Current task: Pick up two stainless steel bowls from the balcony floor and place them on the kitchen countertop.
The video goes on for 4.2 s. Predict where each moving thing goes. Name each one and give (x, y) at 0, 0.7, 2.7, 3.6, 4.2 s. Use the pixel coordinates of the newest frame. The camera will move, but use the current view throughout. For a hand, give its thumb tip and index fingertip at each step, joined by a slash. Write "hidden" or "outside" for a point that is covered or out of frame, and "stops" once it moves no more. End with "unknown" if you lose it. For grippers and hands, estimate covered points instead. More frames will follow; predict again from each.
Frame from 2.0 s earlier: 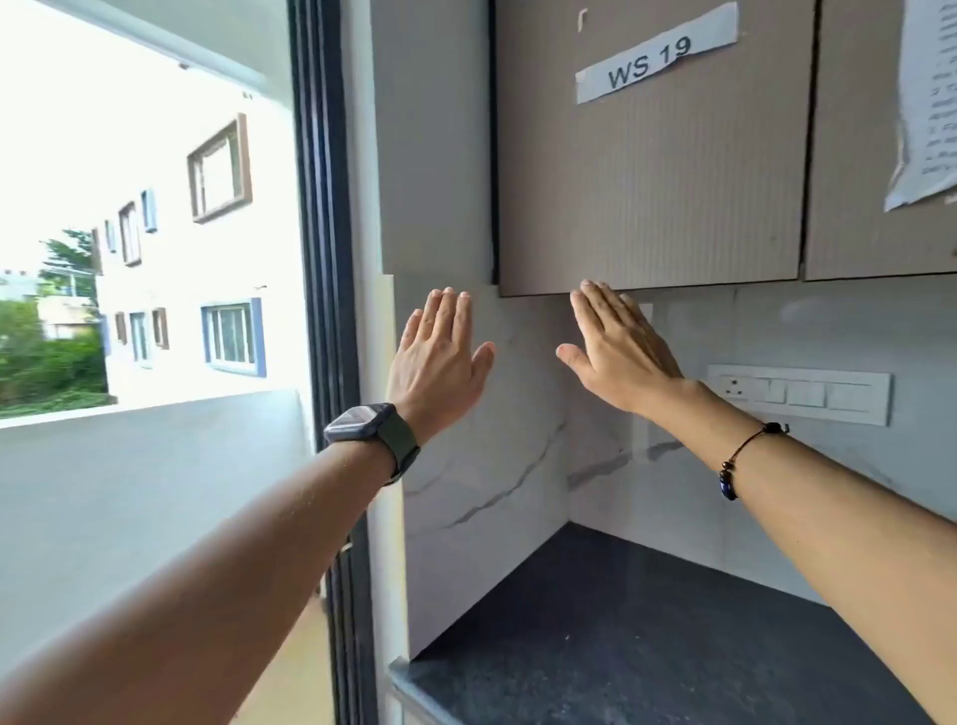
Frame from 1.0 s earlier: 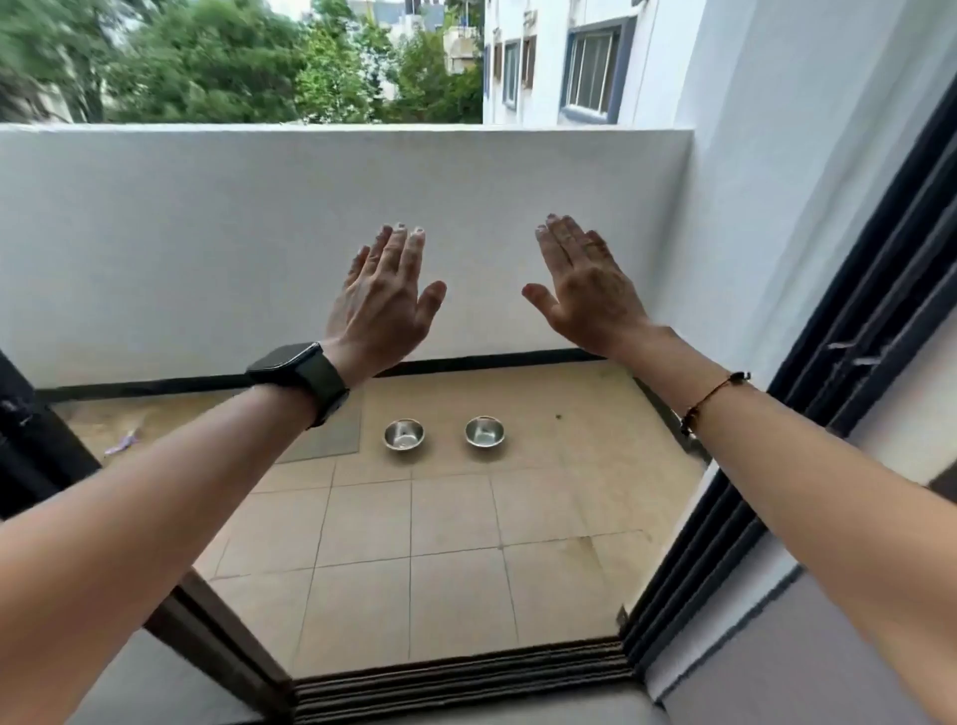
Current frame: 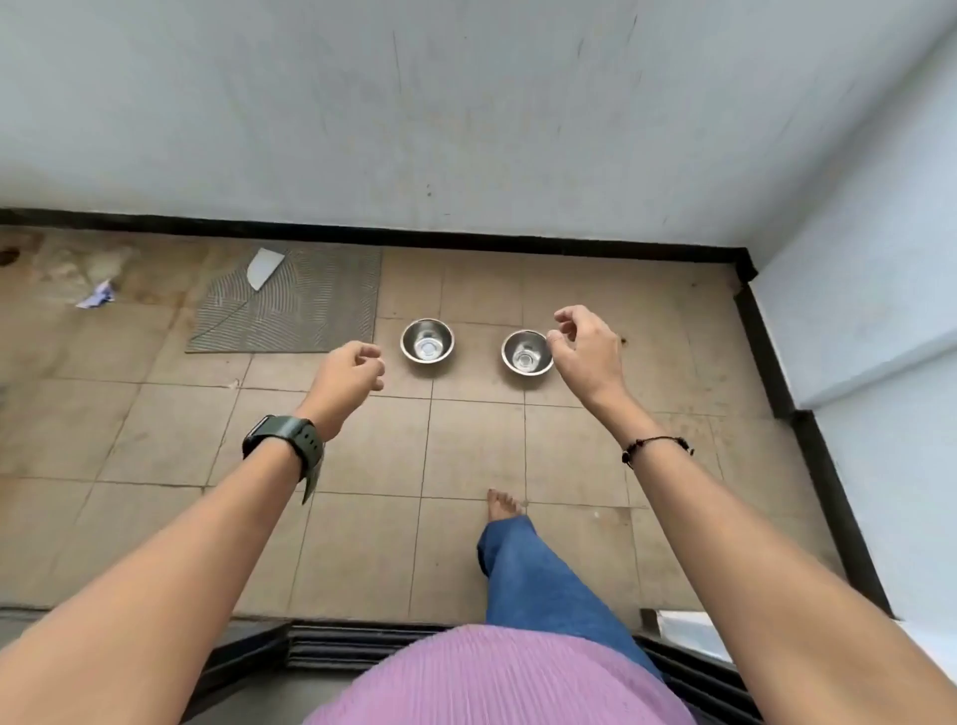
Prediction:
stainless steel bowl: (428, 341) (428, 341) (498, 233) (673, 349) outside
stainless steel bowl: (526, 353) (526, 353) (578, 260) (713, 527) outside
left hand: (376, 367)/(384, 359) (448, 274)/(453, 269) (476, 236)/(475, 222) (614, 341)/(647, 326) outside
right hand: (555, 334)/(555, 322) (537, 260)/(536, 264) (580, 288)/(583, 279) (639, 529)/(667, 556) outside

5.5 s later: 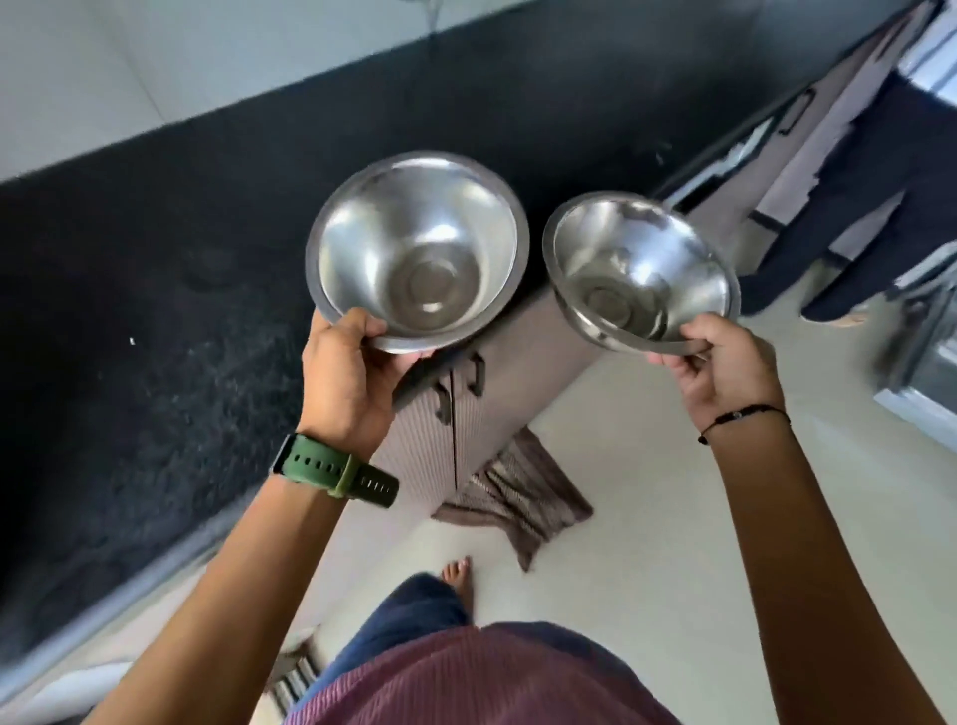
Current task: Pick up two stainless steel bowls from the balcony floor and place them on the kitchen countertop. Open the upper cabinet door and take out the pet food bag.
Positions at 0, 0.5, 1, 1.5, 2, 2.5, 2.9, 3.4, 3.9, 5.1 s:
stainless steel bowl: (417, 251) (305, 176) (272, 115) (250, 132) (245, 63) (245, 63) (245, 63) hidden hidden hidden
stainless steel bowl: (640, 274) (465, 119) (416, 79) (398, 84) (382, 26) (382, 26) (382, 26) hidden hidden hidden
left hand: (380, 326)/(372, 282) (291, 260)/(265, 235) (261, 201)/(228, 181) (246, 199)/(214, 196) (198, 124)/(139, 128) outside unknown
right hand: (679, 329)/(680, 333) (504, 169)/(491, 144) (446, 126)/(441, 100) (427, 127)/(433, 109) (413, 63)/(425, 35) outside outside unknown

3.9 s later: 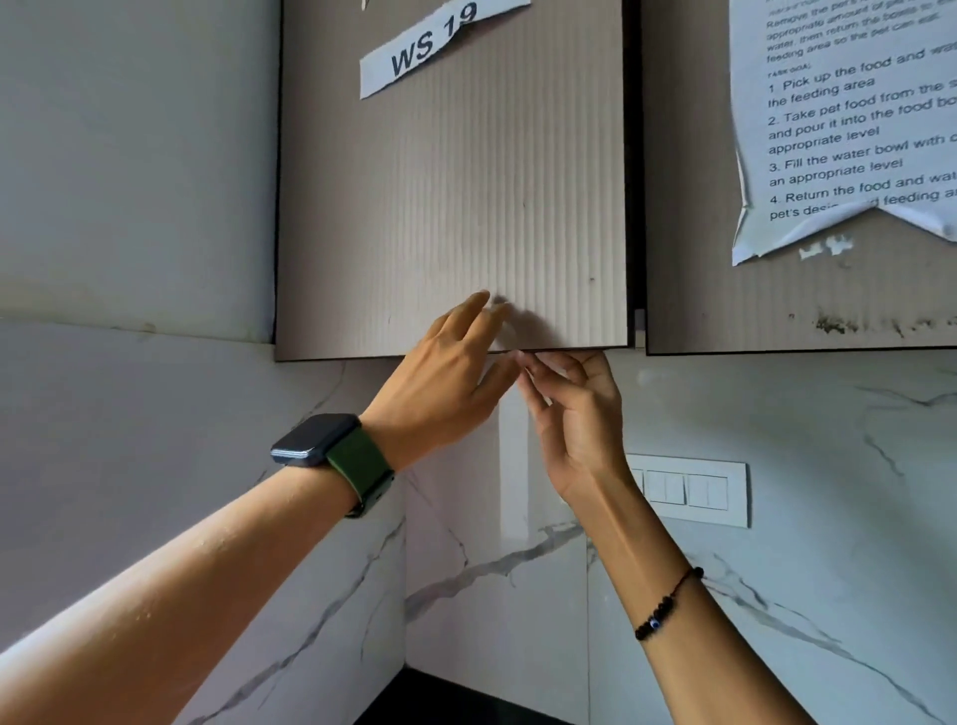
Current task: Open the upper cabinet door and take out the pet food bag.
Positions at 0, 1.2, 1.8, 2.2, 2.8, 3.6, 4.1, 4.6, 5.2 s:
cabinet door with WS 19 label: (452, 179) (16, 33) (8, 85) (97, 152) stops
cabinet door with instruction sheet: (800, 176) (800, 176) (800, 176) (800, 176) (800, 176) (835, 83) outside hidden hidden
left hand: (519, 346)/(510, 293) outside outside outside (344, 404)/(304, 323) (754, 346)/(707, 293) unknown
right hand: (525, 372)/(545, 340) (38, 396)/outside outside (4, 430)/outside (450, 350)/(442, 283) (636, 291)/(676, 285) (797, 204)/(895, 144) unknown

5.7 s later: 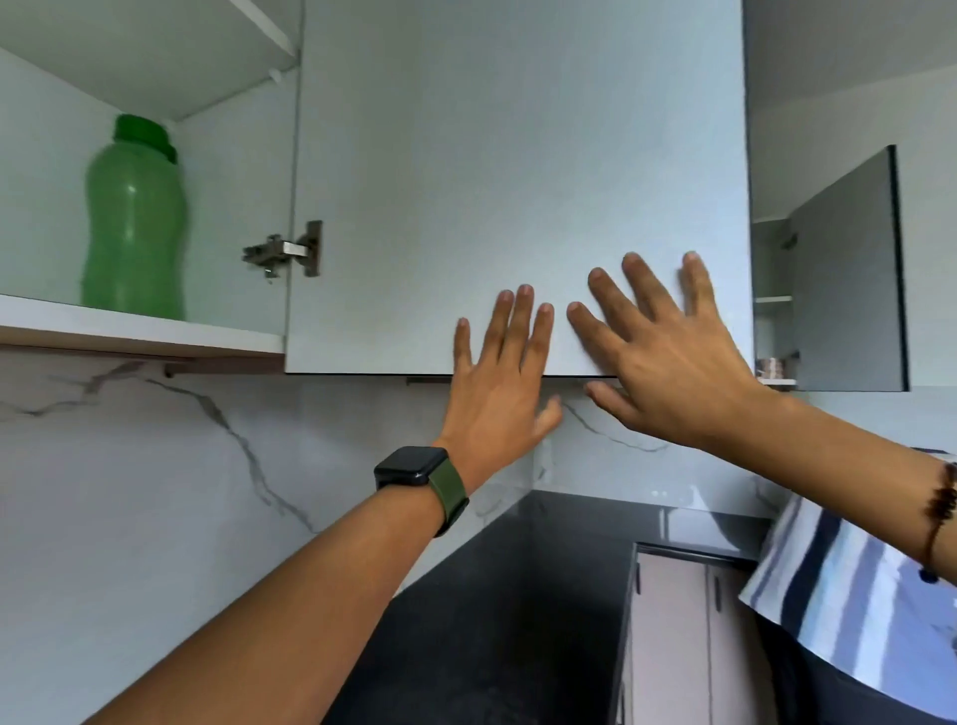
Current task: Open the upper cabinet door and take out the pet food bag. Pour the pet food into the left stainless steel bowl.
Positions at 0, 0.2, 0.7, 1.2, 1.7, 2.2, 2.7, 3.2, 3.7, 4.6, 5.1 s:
cabinet door with instruction sheet: (520, 187) (540, 185) (540, 185) hidden hidden hidden hidden hidden hidden hidden hidden
left hand: (549, 399)/(539, 308) (434, 385)/(425, 332) outside unknown
right hand: (594, 382)/(592, 308) (465, 390)/(492, 350) outside unknown

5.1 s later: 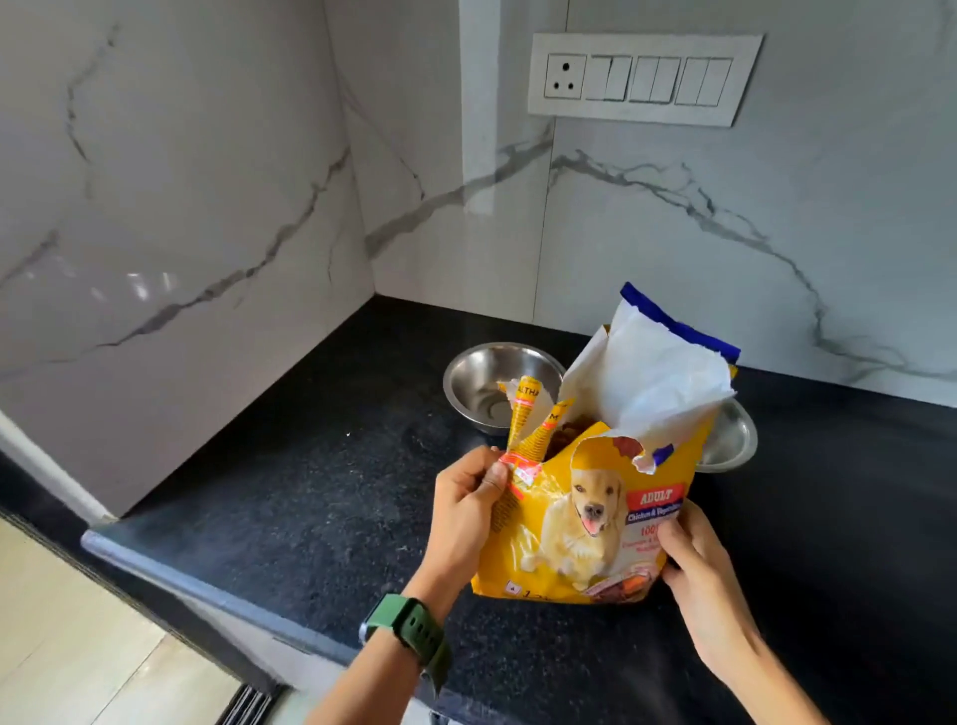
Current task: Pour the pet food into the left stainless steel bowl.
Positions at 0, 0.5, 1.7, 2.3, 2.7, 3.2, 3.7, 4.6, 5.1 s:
yellow pet food bag: (595, 471) (582, 453) (580, 373) (588, 378) (576, 376) (575, 369) (574, 374) (572, 359) (565, 363)
left hand: (508, 462)/(507, 490) (518, 526)/(518, 470) (608, 458)/(551, 391) (622, 440)/(566, 394) (620, 433)/(565, 394) (627, 444)/(566, 392) (625, 424)/(571, 394) (618, 427)/(565, 381) (615, 426)/(566, 386)
right hand: (657, 528)/(637, 481) (638, 542)/(640, 477) (652, 382)/(640, 370) (659, 353)/(641, 358) (646, 370)/(632, 362) (648, 367)/(629, 351) (646, 356)/(635, 352) (653, 340)/(638, 335) (642, 355)/(644, 326)

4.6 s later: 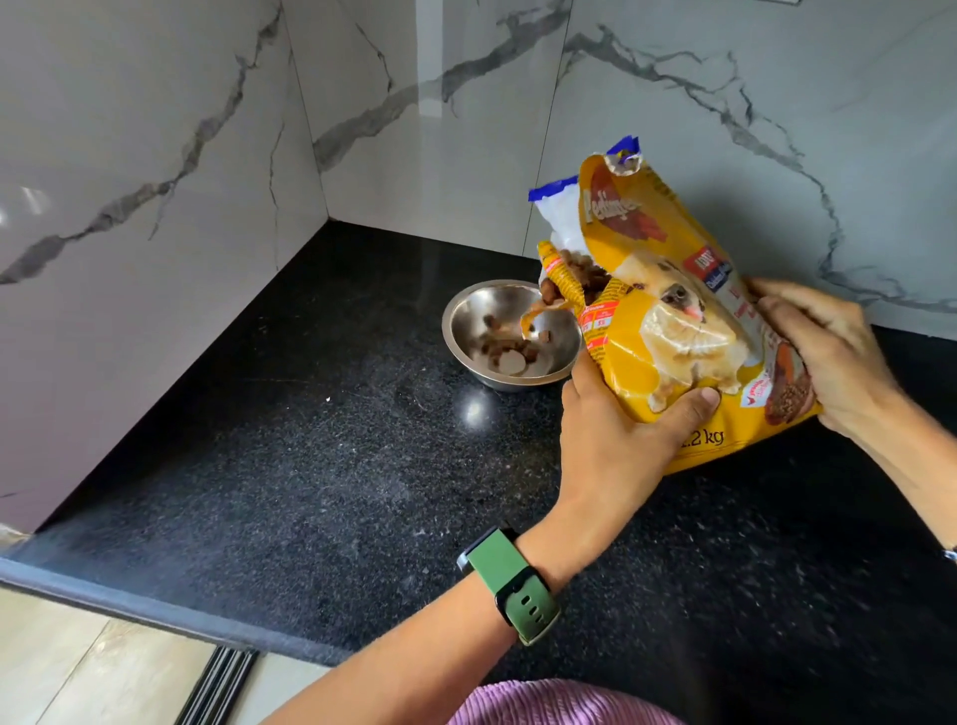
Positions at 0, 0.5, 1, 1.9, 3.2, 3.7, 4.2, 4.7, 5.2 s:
right hand: (746, 284)/(737, 279) (777, 309)/(722, 264) (745, 290)/(711, 283) (735, 288)/(724, 283) (743, 285)/(729, 285) (738, 291)/(727, 287) (748, 291)/(734, 290) (751, 294)/(724, 295) (760, 298)/(732, 300)

